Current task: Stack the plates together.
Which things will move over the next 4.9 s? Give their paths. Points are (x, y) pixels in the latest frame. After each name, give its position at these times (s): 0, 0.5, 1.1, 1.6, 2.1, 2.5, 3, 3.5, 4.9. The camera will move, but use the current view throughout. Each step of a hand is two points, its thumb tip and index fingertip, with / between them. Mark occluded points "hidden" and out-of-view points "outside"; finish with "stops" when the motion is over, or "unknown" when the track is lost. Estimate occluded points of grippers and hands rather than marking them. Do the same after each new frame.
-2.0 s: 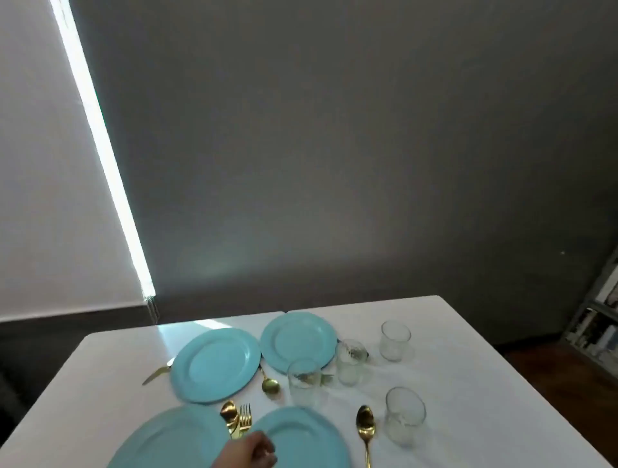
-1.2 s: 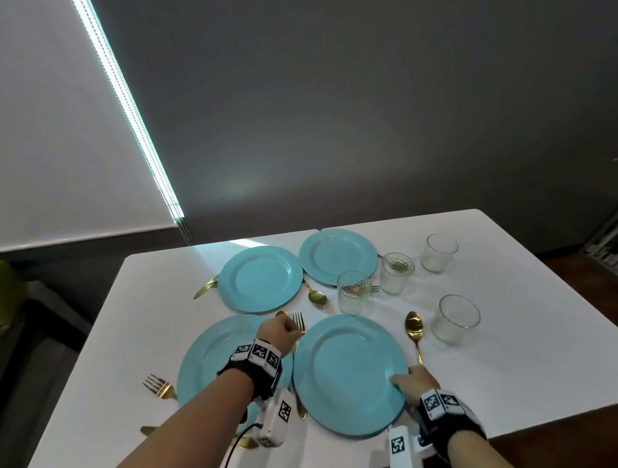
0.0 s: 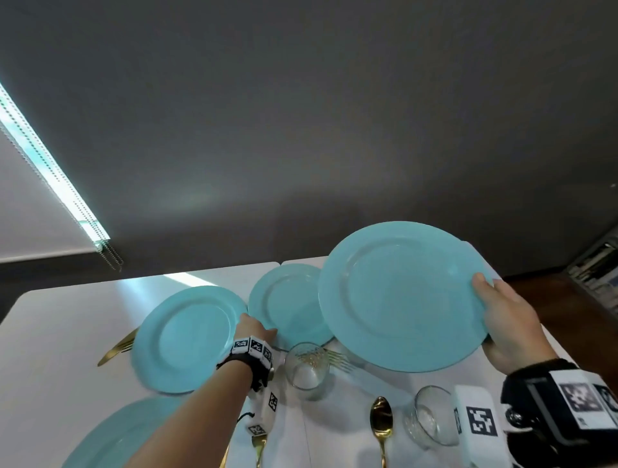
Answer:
turquoise plate: (406, 296) (403, 275) (353, 273) (309, 309) (273, 339) (254, 346) (248, 341) (222, 344) outside
turquoise plate: (292, 305) (292, 301) (273, 282) (299, 277) hidden hidden hidden hidden hidden
left hand: (273, 332)/(248, 326) (271, 314)/(261, 320) (241, 273)/(242, 265) (248, 273)/(258, 271) (237, 297)/(244, 296) (217, 305)/(234, 320) (161, 364)/(133, 368) (150, 346)/(152, 349) (142, 371)/(171, 376)
right hand: (472, 273)/(461, 277) (463, 267)/(451, 271) (407, 252)/(397, 254) (395, 285)/(393, 280) (356, 306)/(358, 311) (351, 304)/(352, 302) (354, 303)/(356, 301) (334, 302)/(334, 300) (318, 362)/(326, 336)

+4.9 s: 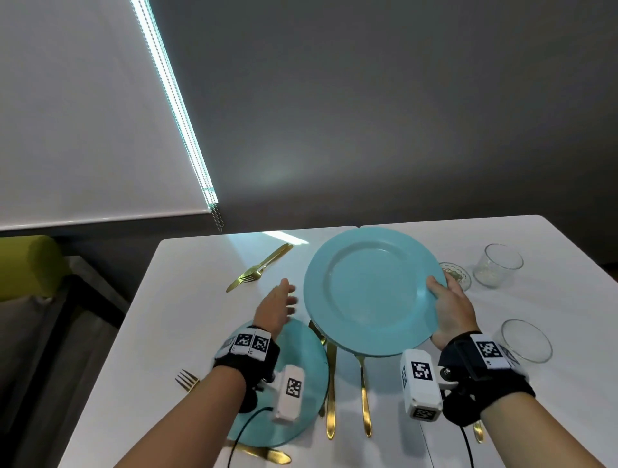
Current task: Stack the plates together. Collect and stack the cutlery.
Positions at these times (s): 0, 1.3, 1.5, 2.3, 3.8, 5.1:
turquoise plate: (375, 290) (362, 296) (356, 299) (318, 294) (186, 281) (191, 278)
turquoise plate: (273, 382) (277, 319) (287, 299) hidden hidden hidden
left hand: (285, 280)/(299, 290) (249, 285)/(248, 292) (266, 281)/(269, 283) (273, 283)/(269, 283) (172, 304)/(156, 317) (323, 361)/(309, 360)
right hand: (426, 277)/(428, 261) (413, 279)/(415, 265) (406, 280)/(406, 268) (366, 274)/(361, 264) (338, 274)/(335, 280) (377, 360)/(376, 364)

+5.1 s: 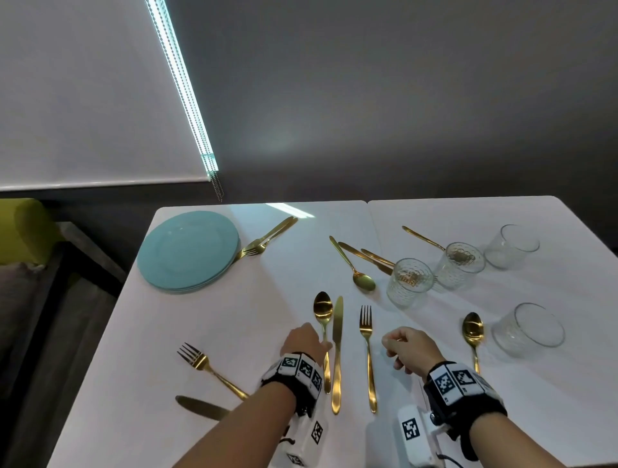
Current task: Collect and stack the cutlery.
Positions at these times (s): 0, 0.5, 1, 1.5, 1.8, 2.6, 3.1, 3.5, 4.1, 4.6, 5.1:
gold spoon: (324, 335) (326, 310) (323, 321) (360, 324) (365, 329) (374, 331) (395, 326) (363, 307) (321, 281) (284, 263) (288, 248)
gold fork: (369, 354) (369, 354) (370, 353) (363, 336) (368, 339) (374, 339) (398, 336) hidden hidden hidden hidden
gold spoon: (474, 344) (474, 344) (474, 344) (474, 344) (474, 344) (476, 354) (429, 340) (411, 341) (331, 283) (291, 265) (295, 249)
gold spoon: (352, 266) (352, 266) (352, 266) (352, 266) (352, 266) (352, 266) (352, 266) (352, 266) (352, 266) (341, 254) (323, 267)
left hand: (329, 338)/(314, 337) (324, 323)/(323, 328) (325, 334)/(333, 330) (364, 332)/(372, 335) (367, 332)/(377, 339) (379, 333)/(384, 338) (404, 330)/(411, 337) (406, 333)/(416, 345) (325, 290)/(332, 295) (286, 269)/(290, 271) (287, 256)/(292, 257)
right hand: (384, 340)/(384, 344) (369, 352)/(377, 361) (371, 355)/(376, 361) (365, 337)/(376, 343) (369, 343)/(379, 350) (474, 359)/(486, 374) (424, 337)/(438, 344) (409, 346)/(424, 353) (355, 282)/(361, 288) (352, 258)/(357, 255) (339, 260)/(339, 263)

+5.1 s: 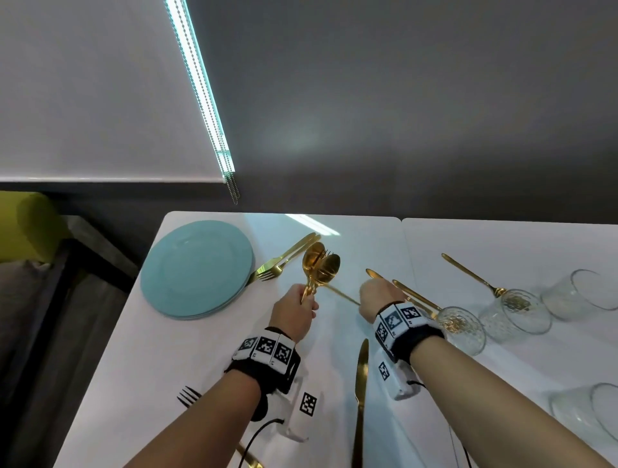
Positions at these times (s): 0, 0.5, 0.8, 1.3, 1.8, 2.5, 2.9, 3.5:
gold spoon: (348, 297) (345, 323) (344, 310) (329, 286) (326, 278) (323, 278) hidden hidden
gold fork: (423, 300) (423, 300) (423, 300) (423, 300) (423, 300) (393, 284) (376, 252) (354, 295)
left hand: (308, 292)/(314, 292) (328, 317)/(337, 319) (347, 310)/(347, 316) (321, 290)/(322, 301) (317, 279)/(318, 289) (319, 285)/(319, 289) (309, 285)/(312, 282) (343, 307)/(350, 304)
right hand: (369, 298)/(368, 299) (346, 303)/(345, 306) (353, 300)/(348, 307) (385, 272)/(387, 276) (403, 287)/(407, 287) (400, 286)/(398, 298) (366, 256)/(362, 245) (354, 300)/(354, 303)

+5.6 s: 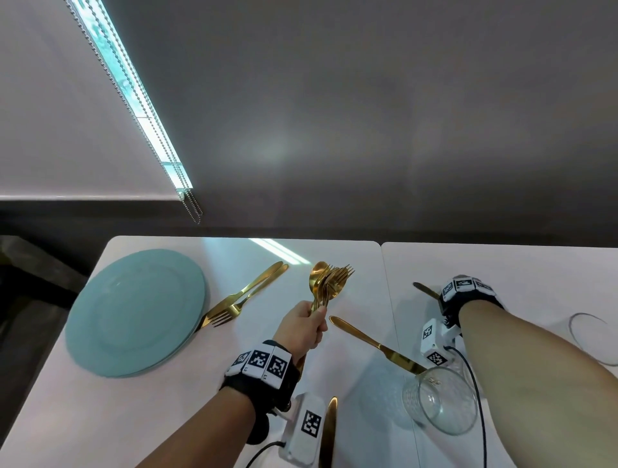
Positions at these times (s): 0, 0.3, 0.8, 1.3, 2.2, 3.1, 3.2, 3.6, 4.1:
gold spoon: (435, 294) (402, 248) (344, 341) (323, 372) (244, 363) (246, 366) (252, 371) (304, 403) hidden
gold fork: (246, 298) (246, 298) (246, 298) (246, 298) (246, 298) (292, 295) (304, 299) (325, 435) outside
left hand: (322, 305)/(325, 315) (315, 302)/(320, 314) (310, 331)/(317, 341) (313, 395)/(326, 389) (243, 361)/(247, 372) (243, 375)/(249, 388) (250, 380)/(257, 389) (300, 414)/(309, 417) outside
right hand: (431, 294)/(433, 295) (419, 251)/(417, 253) (343, 336)/(341, 339) (325, 381)/(325, 380) (291, 305)/(276, 291) (300, 297)/(300, 296) (304, 298)/(308, 299) (319, 430)/(327, 434) outside

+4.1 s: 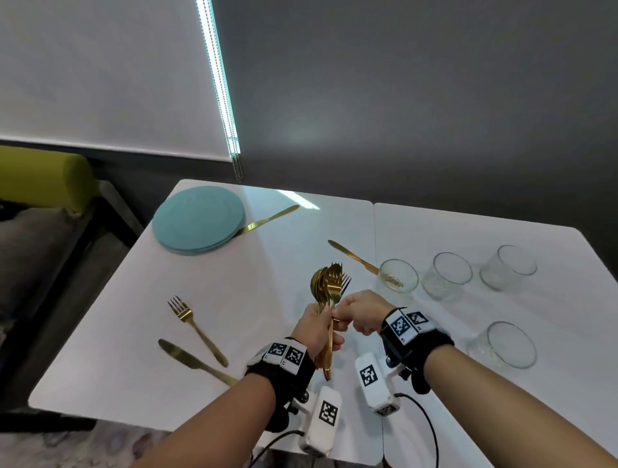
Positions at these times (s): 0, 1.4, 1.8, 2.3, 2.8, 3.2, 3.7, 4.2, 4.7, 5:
gold fork: (197, 330) (197, 330) (209, 329) (273, 286) (269, 303) (267, 305) (209, 280) (203, 277) (214, 293) (214, 293)
left hand: (326, 303)/(336, 313) (205, 290)/(208, 301) (210, 291)/(214, 301) (232, 288)/(240, 290) (272, 307)/(276, 315) (265, 310)/(271, 314) (212, 295)/(210, 294) (206, 293)/(200, 297) (216, 294)/(204, 292) (216, 298)/(201, 300)
right hand: (333, 312)/(337, 318) (215, 334)/(225, 332) (232, 331)/(234, 334) (276, 298)/(280, 308) (264, 309)/(272, 321) (268, 316)/(271, 321) (289, 313)/(289, 315) (288, 316)/(287, 319) (294, 321)/(295, 324) (295, 328)/(295, 329)

